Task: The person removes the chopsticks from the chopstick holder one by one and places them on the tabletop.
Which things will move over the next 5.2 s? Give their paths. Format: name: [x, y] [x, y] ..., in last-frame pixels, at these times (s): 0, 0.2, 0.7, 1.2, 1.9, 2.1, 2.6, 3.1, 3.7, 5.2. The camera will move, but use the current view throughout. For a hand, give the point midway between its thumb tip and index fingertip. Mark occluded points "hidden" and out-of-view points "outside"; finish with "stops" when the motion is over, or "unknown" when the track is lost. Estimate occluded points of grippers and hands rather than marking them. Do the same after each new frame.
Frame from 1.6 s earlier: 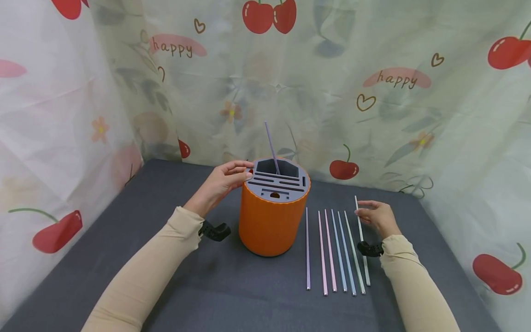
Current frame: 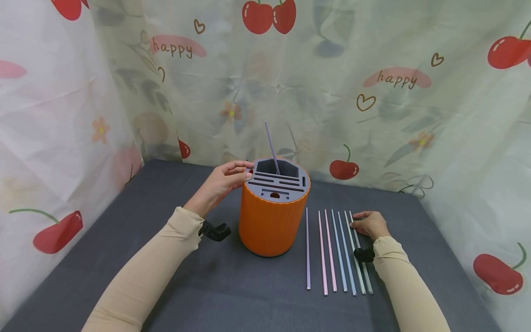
purple chopstick: [272, 151] [272, 151] [272, 151] [272, 151] [272, 151] [273, 151] [276, 151] [346, 101] [330, 210] [315, 247]
right hand: [349, 220] [349, 220] [350, 193] [321, 111] [269, 128] [267, 137] [273, 137] [355, 77] [332, 173] [310, 214]

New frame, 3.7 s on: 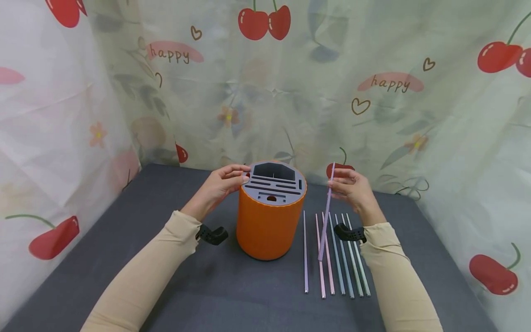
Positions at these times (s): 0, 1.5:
purple chopstick: [327, 212] [312, 250]
right hand: [328, 176] [307, 216]

